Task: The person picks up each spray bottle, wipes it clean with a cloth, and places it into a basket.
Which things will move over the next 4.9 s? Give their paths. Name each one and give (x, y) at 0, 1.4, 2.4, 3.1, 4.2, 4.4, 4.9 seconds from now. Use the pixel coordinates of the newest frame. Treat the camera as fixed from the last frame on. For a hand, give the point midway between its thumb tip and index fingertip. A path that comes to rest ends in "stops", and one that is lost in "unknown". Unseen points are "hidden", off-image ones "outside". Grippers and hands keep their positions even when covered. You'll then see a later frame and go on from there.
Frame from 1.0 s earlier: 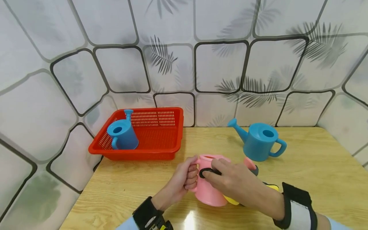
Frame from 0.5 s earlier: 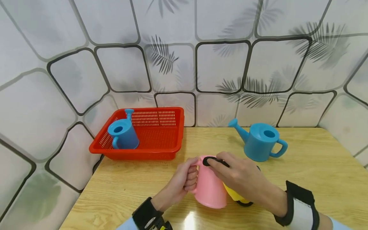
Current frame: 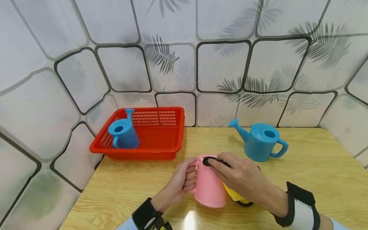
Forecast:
pink watering can: (210, 183) (206, 168) (208, 172) (209, 180) (203, 180) (202, 176) (203, 170)
yellow and dark gray cloth: (235, 194) (249, 181) (249, 175) (235, 190) (231, 199) (231, 202) (248, 178)
left hand: (191, 166) (183, 159) (186, 162) (187, 166) (180, 166) (180, 165) (179, 160)
right hand: (209, 168) (204, 201) (210, 182) (216, 167) (208, 180) (207, 186) (207, 199)

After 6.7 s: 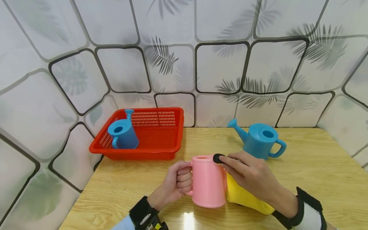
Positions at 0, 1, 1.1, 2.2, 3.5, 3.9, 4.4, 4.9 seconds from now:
pink watering can: (208, 181) (204, 175) (203, 175) (206, 178) (208, 182) (208, 181) (201, 171) (199, 168)
yellow and dark gray cloth: (241, 194) (240, 209) (239, 209) (238, 208) (238, 197) (238, 197) (237, 207) (238, 207)
left hand: (185, 169) (181, 167) (180, 166) (182, 169) (185, 174) (184, 173) (177, 167) (175, 164)
right hand: (221, 165) (216, 192) (217, 200) (217, 192) (226, 166) (224, 169) (223, 185) (223, 187)

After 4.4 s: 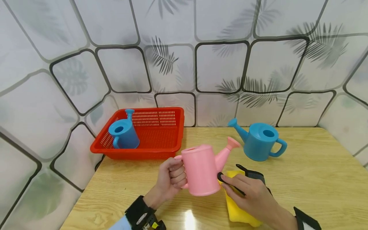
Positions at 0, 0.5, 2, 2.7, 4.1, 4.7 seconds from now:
pink watering can: (201, 171) (199, 168) (202, 175) (204, 175) (204, 174) (208, 145)
yellow and dark gray cloth: (237, 206) (238, 206) (243, 192) (241, 199) (246, 189) (235, 181)
left hand: (177, 166) (175, 164) (178, 170) (181, 170) (182, 171) (188, 149)
right hand: (222, 184) (222, 186) (235, 159) (224, 170) (237, 152) (232, 151)

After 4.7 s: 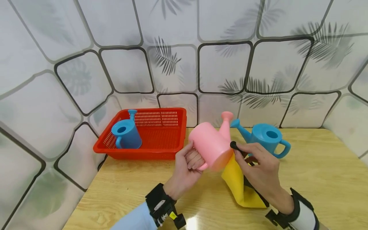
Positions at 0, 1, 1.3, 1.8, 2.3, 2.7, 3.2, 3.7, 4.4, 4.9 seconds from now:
pink watering can: (211, 146) (211, 146) (212, 148) (212, 149) (210, 151) (209, 151) (208, 151) (208, 152) (209, 152) (210, 154)
yellow and dark gray cloth: (238, 182) (238, 178) (239, 178) (231, 190) (234, 187) (236, 187) (235, 187) (230, 187) (242, 177) (243, 177)
right hand: (235, 152) (213, 175) (214, 177) (219, 173) (231, 166) (238, 166) (234, 167) (224, 174) (208, 190) (211, 191)

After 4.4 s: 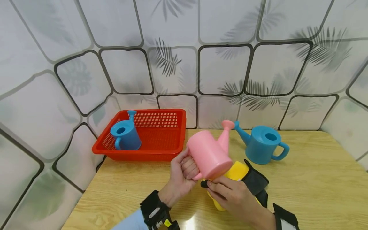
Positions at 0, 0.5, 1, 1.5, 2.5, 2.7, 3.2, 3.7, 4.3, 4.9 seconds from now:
pink watering can: (209, 154) (210, 155) (209, 156) (208, 156) (208, 157) (208, 157) (208, 157) (205, 159) (203, 160) (208, 170)
yellow and dark gray cloth: (241, 179) (242, 178) (232, 187) (234, 190) (232, 191) (234, 184) (240, 180) (239, 182) (229, 192) (263, 169)
left hand: (186, 156) (187, 157) (185, 157) (184, 157) (184, 158) (184, 158) (183, 159) (182, 161) (179, 161) (190, 172)
right hand: (208, 192) (211, 193) (220, 186) (233, 176) (227, 182) (219, 187) (207, 193) (208, 194) (226, 181) (282, 127)

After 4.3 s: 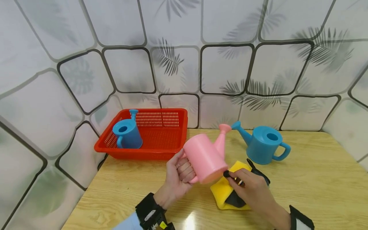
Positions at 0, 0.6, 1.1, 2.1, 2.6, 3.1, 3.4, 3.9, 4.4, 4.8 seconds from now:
pink watering can: (205, 158) (210, 168) (222, 173) (217, 170) (217, 172) (220, 175) (220, 175) (214, 170) stops
yellow and dark gray cloth: (232, 190) (266, 167) (267, 179) (264, 167) (266, 170) (263, 200) (262, 198) (268, 206) stops
left hand: (182, 159) (193, 170) (208, 180) (203, 171) (204, 173) (204, 176) (203, 176) (196, 172) stops
right hand: (229, 179) (284, 125) (237, 147) (220, 187) (217, 187) (220, 167) (224, 164) (224, 175) (218, 183) (221, 182)

